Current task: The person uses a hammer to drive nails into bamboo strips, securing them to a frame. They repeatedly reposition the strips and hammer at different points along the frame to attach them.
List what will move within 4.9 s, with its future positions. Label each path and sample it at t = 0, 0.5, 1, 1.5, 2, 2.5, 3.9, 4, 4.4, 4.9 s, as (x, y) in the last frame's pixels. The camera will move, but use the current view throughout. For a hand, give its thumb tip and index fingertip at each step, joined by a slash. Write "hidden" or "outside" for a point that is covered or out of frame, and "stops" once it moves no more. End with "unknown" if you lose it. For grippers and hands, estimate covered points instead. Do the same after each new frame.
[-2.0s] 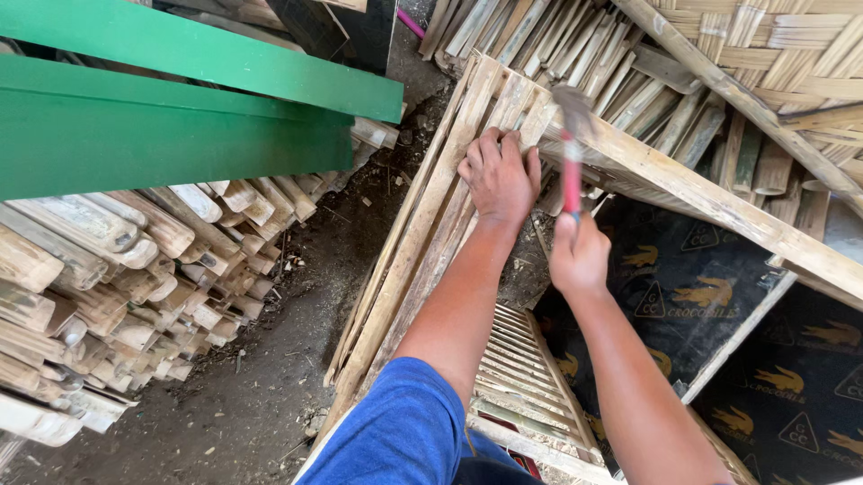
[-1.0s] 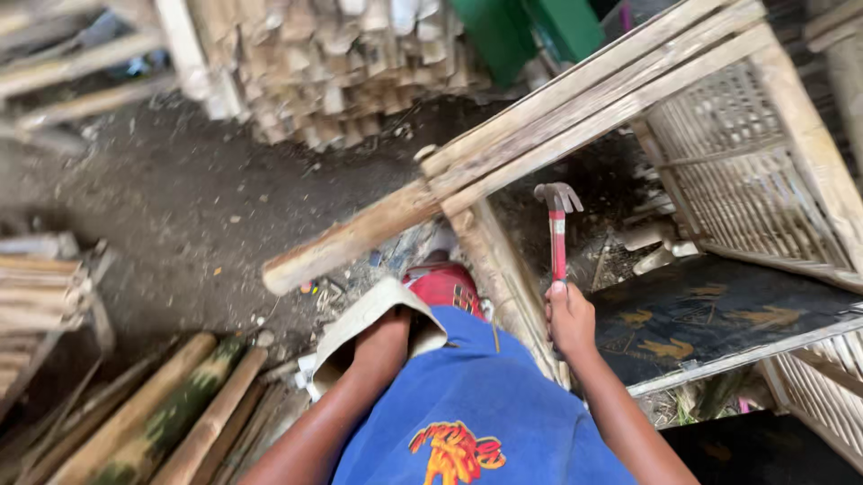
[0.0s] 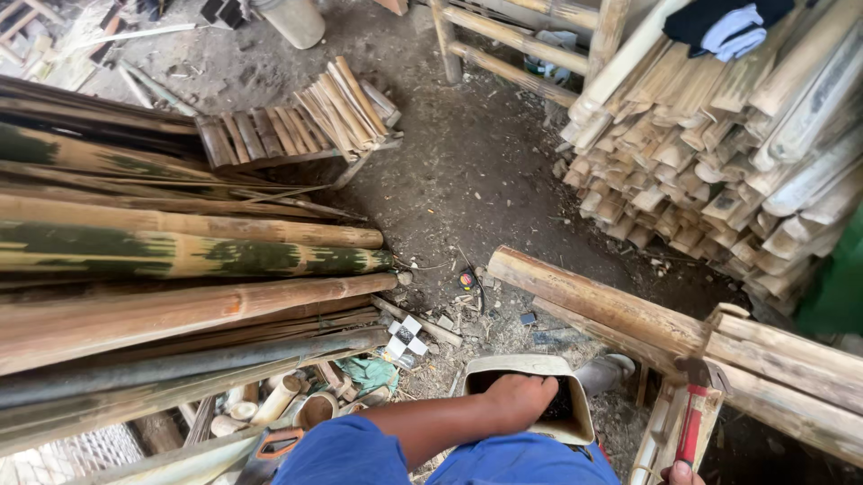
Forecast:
red-handled claw hammer: (690, 428) (657, 404) (639, 374) (617, 362) (647, 378) (642, 405) (641, 382) (625, 355) (628, 367) (633, 459)
left hand: (542, 402)/(544, 392) (617, 332)/(619, 324) (608, 312)/(613, 304) (607, 310)/(609, 302) (604, 311)/(606, 295) (607, 320)/(605, 301) (598, 314)/(596, 303) (598, 313)/(597, 303) (599, 314)/(597, 305) (614, 332)/(614, 308)
right hand: (684, 445)/(667, 464) (648, 438)/(630, 449) (631, 405)/(622, 426) (611, 391)/(611, 403) (639, 405)/(628, 419) (633, 433)/(617, 452) (623, 390)/(615, 398) (620, 388)/(620, 404) (623, 388)/(624, 394) (616, 469)/(619, 484)

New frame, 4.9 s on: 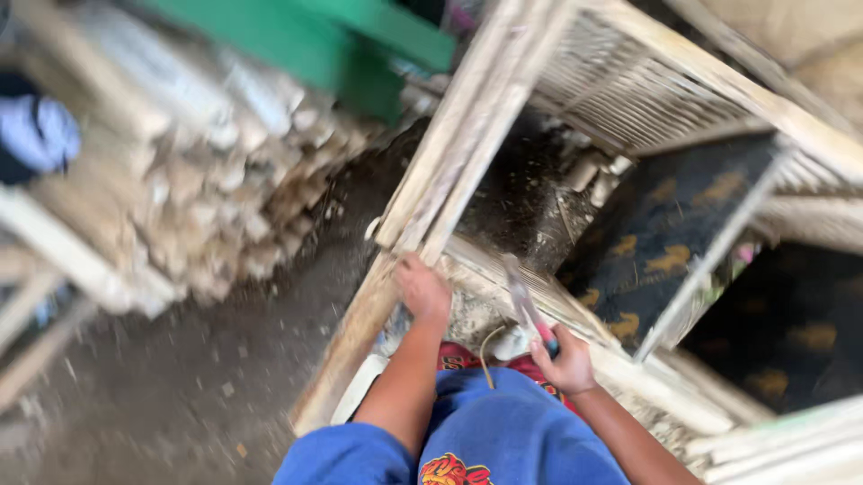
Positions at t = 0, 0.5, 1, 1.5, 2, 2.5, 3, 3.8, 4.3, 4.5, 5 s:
red-handled claw hammer: (535, 321) (625, 384) outside outside (694, 344) (525, 241) (489, 212) (636, 194) (561, 283) (554, 292) (551, 287)
bamboo strip with green patch: hidden (801, 329) (825, 400) (810, 387) (763, 235) (571, 137) (528, 118) (585, 144) (546, 129) (552, 120) (549, 103)
left hand: (435, 267)/(415, 256) (603, 335)/(612, 325) (690, 397)/(687, 386) (684, 375)/(684, 373) (633, 302)/(639, 293) (463, 265)/(469, 265) (361, 268)/(374, 262) (507, 146)/(505, 146) (521, 160)/(518, 168) (517, 161)/(540, 136) (503, 172)/(532, 144)
right hand: (534, 342)/(550, 345) (616, 390)/(610, 391) outside (723, 483)/(715, 484) (677, 335)/(685, 317) (507, 229)/(516, 221) (474, 201)/(477, 203) (641, 199)/(648, 169) (554, 286)/(573, 275) (548, 288)/(567, 284) (545, 283)/(554, 286)

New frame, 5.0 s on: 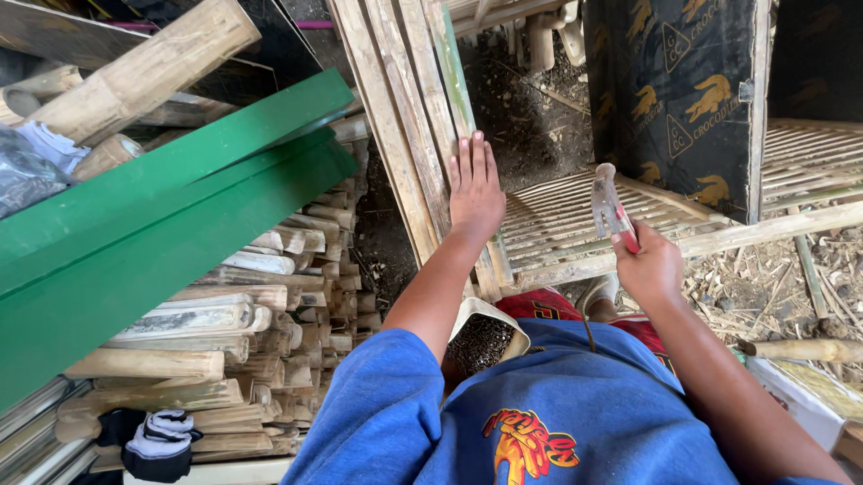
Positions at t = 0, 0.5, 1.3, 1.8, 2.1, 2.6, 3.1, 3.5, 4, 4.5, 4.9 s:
red-handled claw hammer: (624, 232) (631, 239) (615, 253) (607, 226) (617, 208) (591, 166) (569, 112) (545, 61) (483, 31) (506, 24) (539, 67)
bamboo strip with green patch: (458, 101) (465, 132) (458, 127) (456, 116) (456, 116) (456, 116) (456, 116) (450, 97) (442, 91) (446, 96) (457, 108)
left hand: (486, 189)/(483, 141) (508, 213)/(497, 204) (507, 236)/(488, 235) (506, 348)/(503, 339) (521, 332)/(518, 320) (536, 333)/(527, 321) (483, 167)/(477, 150) outside outside (423, 3)/outside (452, 32)/(423, 23)
right hand: (616, 236)/(627, 226) (618, 240)/(628, 233) (605, 260)/(615, 254) (590, 235)/(590, 231) (601, 221)/(599, 219) (600, 196)/(614, 214) (582, 144)/(596, 152) (559, 98)/(556, 116) (497, 70)/(511, 80) (517, 57)/(519, 85) (552, 105)/(549, 131)

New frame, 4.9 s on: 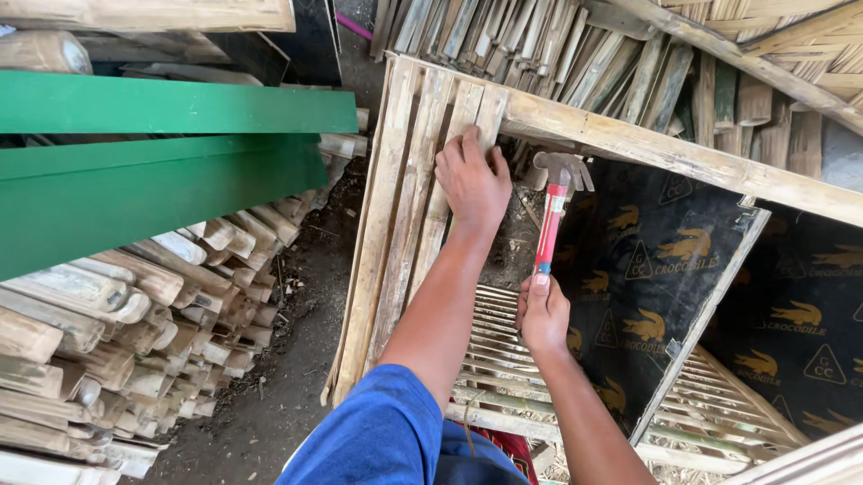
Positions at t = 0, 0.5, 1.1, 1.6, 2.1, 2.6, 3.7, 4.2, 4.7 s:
red-handled claw hammer: (549, 232) (543, 199) (527, 169) (583, 224) (543, 165) (544, 180) (552, 355) (513, 400) (506, 441)
bamboo strip with green patch: (458, 216) (458, 219) (456, 213) (460, 225) (459, 220) (462, 218) (431, 210) stops
left hand: (496, 153)/(475, 128) (497, 143)/(475, 125) (499, 143)/(477, 125) (500, 142)/(476, 124) (499, 143)/(477, 125) (501, 145)/(478, 127) (455, 459)/(450, 453) outside (399, 437)/(399, 433)
right hand: (541, 275)/(525, 289) (535, 248)/(519, 261) (517, 225)/(522, 224) (554, 240)/(529, 237) (534, 223)/(525, 239) (529, 227)/(533, 229) (538, 364)/(551, 364) (497, 412)/(516, 407) (498, 455)/(510, 448)

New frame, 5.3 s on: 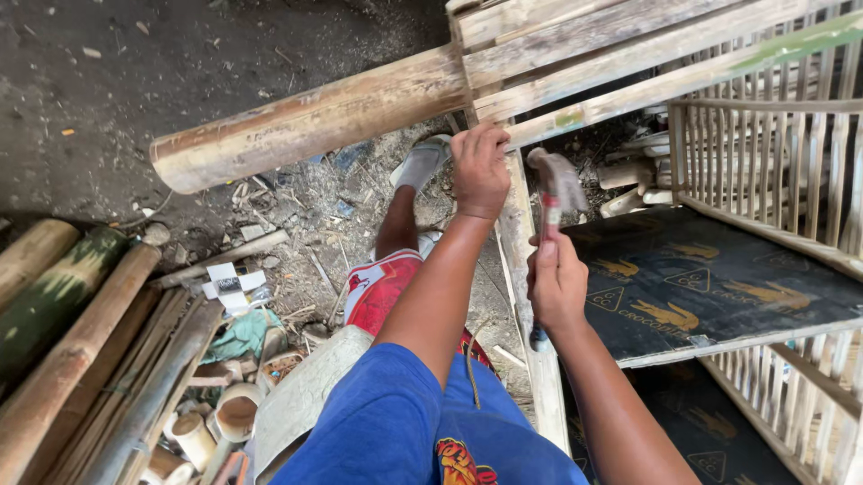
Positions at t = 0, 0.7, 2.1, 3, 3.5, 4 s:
red-handled claw hammer: (549, 232) (547, 203) (516, 180) (538, 178) (556, 209) (571, 256)
bamboo strip with green patch: (688, 81) (703, 70) (667, 58) (678, 57) (702, 67) (800, 17)
left hand: (501, 148)/(504, 138) (494, 144)/(493, 126) (484, 133)/(482, 112) (491, 136)/(479, 99) (500, 146)/(489, 109) (489, 143)/(488, 122)
right hand: (547, 249)/(534, 250) (547, 206)/(534, 223) (518, 203)/(512, 224) (520, 209)/(523, 219) (544, 205)/(533, 181) (567, 269)/(549, 278)

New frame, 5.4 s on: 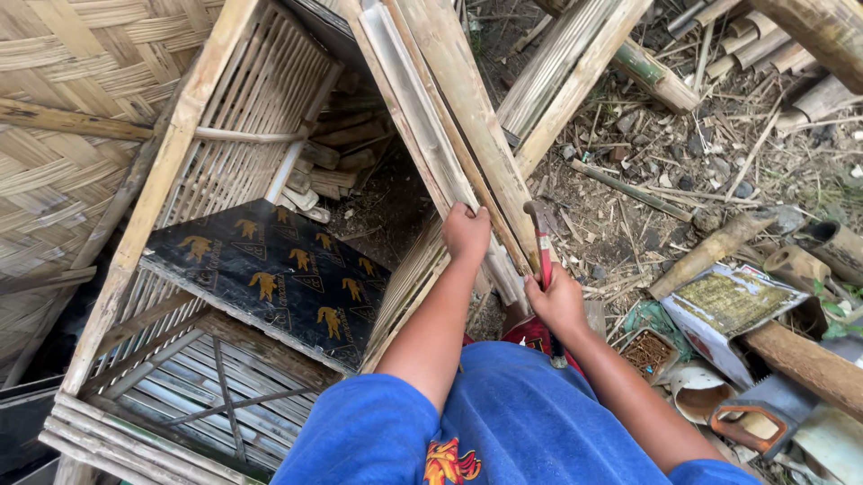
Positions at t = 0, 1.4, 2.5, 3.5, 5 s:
red-handled claw hammer: (545, 267) (239, 435) (213, 439) (170, 461) (91, 427)
plain pale bamboo strip: (421, 135) (177, 435) (193, 445) (136, 484) (132, 436)
left hand: (483, 209)/(472, 221) outside outside outside (65, 409)/(59, 409)
right hand: (528, 279)/(541, 281) (248, 455)/(244, 446) (219, 461)/(219, 452) (175, 482)/(179, 469) (110, 457)/(129, 441)

